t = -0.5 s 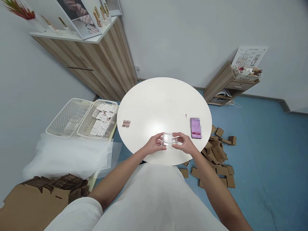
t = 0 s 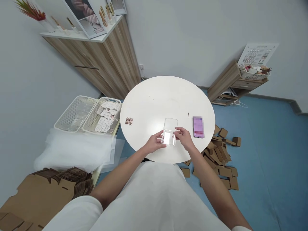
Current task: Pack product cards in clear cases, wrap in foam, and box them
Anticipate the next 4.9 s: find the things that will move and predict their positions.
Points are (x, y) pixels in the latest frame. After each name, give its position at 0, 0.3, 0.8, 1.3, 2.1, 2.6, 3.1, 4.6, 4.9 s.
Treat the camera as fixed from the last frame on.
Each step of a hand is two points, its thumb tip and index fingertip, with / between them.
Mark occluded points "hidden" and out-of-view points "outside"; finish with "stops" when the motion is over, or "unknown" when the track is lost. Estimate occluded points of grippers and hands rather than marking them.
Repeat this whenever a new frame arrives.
left hand: (166, 146)/(164, 131) (164, 140)/(163, 135) (163, 142)/(163, 139) (159, 143)/(161, 143) (160, 146)/(162, 141) (160, 146)/(161, 140) (149, 143)/(150, 139) (126, 126)/(128, 119) (125, 126)/(128, 119)
right hand: (174, 132)/(175, 129) (174, 132)/(174, 130) (171, 146)/(171, 140) (169, 146)/(168, 142) (168, 145)/(168, 141) (169, 144)/(170, 141) (170, 143)/(173, 138) (133, 127)/(135, 120) (133, 127)/(134, 120)

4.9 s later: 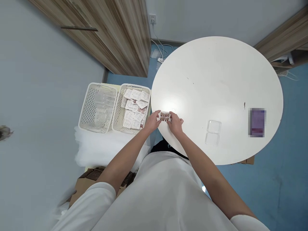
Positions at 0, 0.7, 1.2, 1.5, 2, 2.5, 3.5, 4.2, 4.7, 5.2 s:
clear plastic hinged case: (213, 135) (213, 135) (213, 135) (213, 135) (213, 135) (213, 135) (231, 148) (246, 159) (250, 163) (251, 158)
card of press-on nails: (165, 117) (178, 126) (210, 141) (215, 141) (214, 139) (215, 140) (234, 153) (251, 166) (256, 169) (258, 163)
left hand: (160, 122)/(161, 112) (171, 131)/(173, 119) (201, 144)/(204, 134) (205, 144)/(208, 133) (203, 142)/(207, 132) (204, 143)/(204, 133) (225, 152)/(219, 144) (238, 163)/(232, 153) (240, 164)/(235, 155) (242, 162)/(236, 155)
right hand: (170, 122)/(169, 113) (181, 132)/(181, 120) (211, 146)/(213, 136) (216, 145)/(217, 135) (214, 144)/(215, 134) (215, 146)/(217, 134) (244, 146)/(233, 140) (262, 157)/(253, 148) (266, 164)/(261, 156) (261, 166)/(256, 154)

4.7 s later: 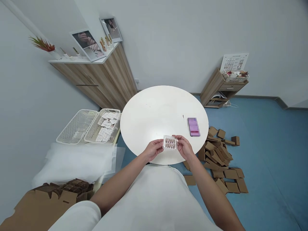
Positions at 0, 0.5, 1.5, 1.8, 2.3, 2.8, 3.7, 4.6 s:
clear plastic hinged case: (170, 142) (172, 140) (161, 138) (145, 133) (129, 131) (128, 131) (127, 124) (127, 125)
card of press-on nails: (170, 143) (172, 140) (162, 139) (146, 134) (130, 132) (128, 131) (127, 125) (127, 125)
left hand: (164, 144)/(165, 141) (165, 142)/(167, 143) (157, 144)/(156, 138) (142, 138)/(141, 134) (126, 135)/(127, 131) (126, 136)/(125, 132) (125, 131)/(124, 127) (128, 144)/(128, 139)
right hand: (178, 140)/(177, 137) (177, 144)/(179, 139) (165, 141)/(169, 138) (148, 136)/(152, 132) (130, 136)/(134, 129) (127, 137)/(133, 131) (125, 130)/(132, 126) (138, 148)/(139, 145)

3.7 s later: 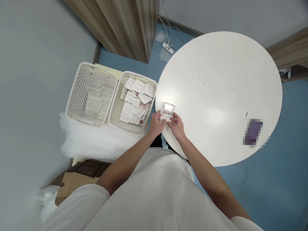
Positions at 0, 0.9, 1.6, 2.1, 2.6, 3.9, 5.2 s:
flat brown cardboard box blank: (75, 184) (75, 184) (75, 184) (75, 184) (99, 186) (91, 192) (154, 181)
left hand: (165, 119)/(161, 111) (176, 148)/(175, 138) (159, 187)/(155, 176) (125, 207)/(122, 196) (114, 211)/(110, 202) (108, 216)/(110, 204) (153, 208)/(130, 202)
right hand: (168, 122)/(173, 113) (196, 164)/(192, 154) (176, 186)/(170, 172) (143, 205)/(140, 191) (126, 195)/(117, 185) (98, 206)/(97, 195) (187, 196)/(184, 176)

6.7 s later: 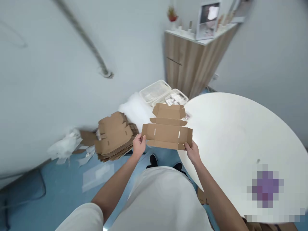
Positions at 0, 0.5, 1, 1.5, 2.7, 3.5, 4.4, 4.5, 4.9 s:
flat brown cardboard box blank: (168, 128) (115, 133) (112, 131) (115, 125) stops
thin white foam sheet: (137, 110) (137, 110) (137, 110) (138, 114) (204, 137) (203, 145) stops
left hand: (145, 137)/(146, 136) (97, 147)/(97, 143) (119, 133)/(116, 128) (147, 129)/(146, 127) (194, 145)/(196, 136) (201, 148)/(201, 136) (195, 140)/(196, 128) (189, 129)/(188, 118) (181, 121)/(182, 114)
right hand: (185, 143)/(184, 141) (129, 133)/(128, 131) (152, 126)/(156, 124) (154, 119)/(153, 119) (209, 175)/(206, 170) (212, 172)/(216, 163) (201, 151)/(209, 148) (196, 142)/(202, 139) (187, 121)/(190, 121)

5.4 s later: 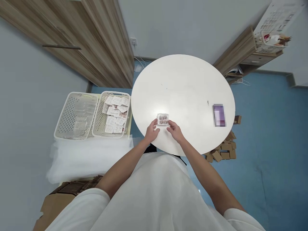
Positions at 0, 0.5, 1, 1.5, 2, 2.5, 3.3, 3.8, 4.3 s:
clear plastic hinged case: (163, 119) (185, 131) (186, 131) (186, 131) (186, 131) (184, 132) (184, 143) (183, 137) (183, 134)
card of press-on nails: (163, 119) (186, 131) (188, 132) (188, 132) (188, 132) (185, 132) hidden hidden hidden
thin white foam sheet: (173, 117) (173, 117) (173, 117) (175, 117) (175, 115) (175, 115) (178, 121) stops
left hand: (158, 129)/(157, 119) (179, 140)/(181, 131) (178, 147)/(177, 140) (175, 140)/(176, 140) (173, 133)/(173, 132) (178, 142)/(180, 136) (179, 145)/(179, 142) (179, 136)/(179, 134) (173, 130)/(171, 130)
right hand: (168, 128)/(167, 120) (190, 139)/(187, 132) (187, 143)/(186, 143) (191, 145)/(190, 138) (192, 134)/(190, 134) (187, 139)/(185, 134) (186, 147)/(185, 143) (189, 136)/(186, 133) (192, 132)/(189, 129)

